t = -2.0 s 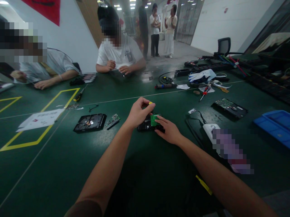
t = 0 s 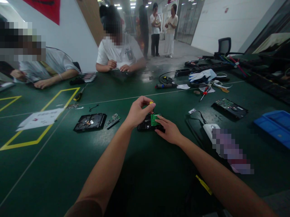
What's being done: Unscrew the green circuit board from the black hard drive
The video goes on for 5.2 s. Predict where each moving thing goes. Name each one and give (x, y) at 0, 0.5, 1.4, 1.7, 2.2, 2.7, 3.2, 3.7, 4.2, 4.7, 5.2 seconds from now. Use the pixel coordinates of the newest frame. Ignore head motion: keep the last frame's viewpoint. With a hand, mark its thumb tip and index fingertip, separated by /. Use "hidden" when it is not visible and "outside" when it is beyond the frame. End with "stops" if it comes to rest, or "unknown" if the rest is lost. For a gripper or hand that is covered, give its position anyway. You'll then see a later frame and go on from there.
left hand: (156, 104)/(153, 102) (156, 103)/(157, 102) (157, 104)/(156, 105) (157, 104)/(155, 105) (156, 103)/(155, 102) (157, 104)/(158, 103) (154, 101)/(152, 101) (154, 102)/(156, 101) (157, 106)/(154, 101) (154, 104)/(156, 98) (155, 106)/(157, 95)

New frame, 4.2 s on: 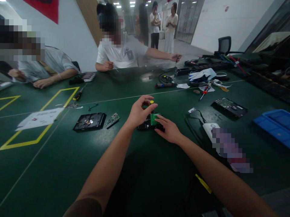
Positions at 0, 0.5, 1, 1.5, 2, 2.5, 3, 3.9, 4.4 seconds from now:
left hand: (156, 106)/(153, 100) (153, 103)/(155, 98) (154, 106)/(156, 94) (152, 107)/(155, 93) (152, 106)/(155, 96) (155, 106)/(153, 98) (155, 105)/(158, 98) (154, 105)/(155, 102) (151, 102)/(156, 98)

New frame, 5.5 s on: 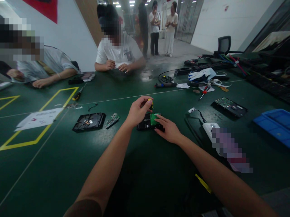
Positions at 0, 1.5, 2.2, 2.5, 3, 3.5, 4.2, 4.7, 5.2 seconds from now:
left hand: (152, 100)/(154, 100) (154, 103)/(152, 100) (152, 102)/(157, 97) (156, 105)/(154, 101) (153, 101)/(154, 98) (153, 100)/(156, 100) (150, 100)/(155, 95) (153, 103)/(155, 98) (150, 102)/(154, 97)

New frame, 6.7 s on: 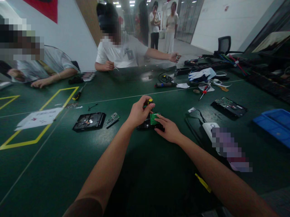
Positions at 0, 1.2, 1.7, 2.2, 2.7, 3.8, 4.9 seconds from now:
left hand: (153, 104)/(153, 101) (155, 107)/(152, 100) (152, 104)/(156, 94) (156, 104)/(154, 99) (152, 103)/(156, 95) stops

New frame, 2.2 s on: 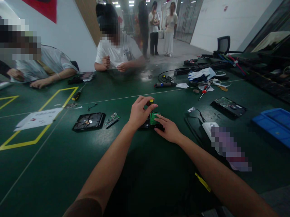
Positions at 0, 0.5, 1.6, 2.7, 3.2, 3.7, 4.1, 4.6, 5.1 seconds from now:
left hand: (156, 104)/(154, 99) (152, 103)/(156, 95) (154, 107)/(160, 98) (153, 104)/(158, 97) (152, 99)/(153, 97) (147, 99)/(153, 100) (153, 100)/(155, 99) (148, 100)/(152, 101) (148, 98)/(152, 99)

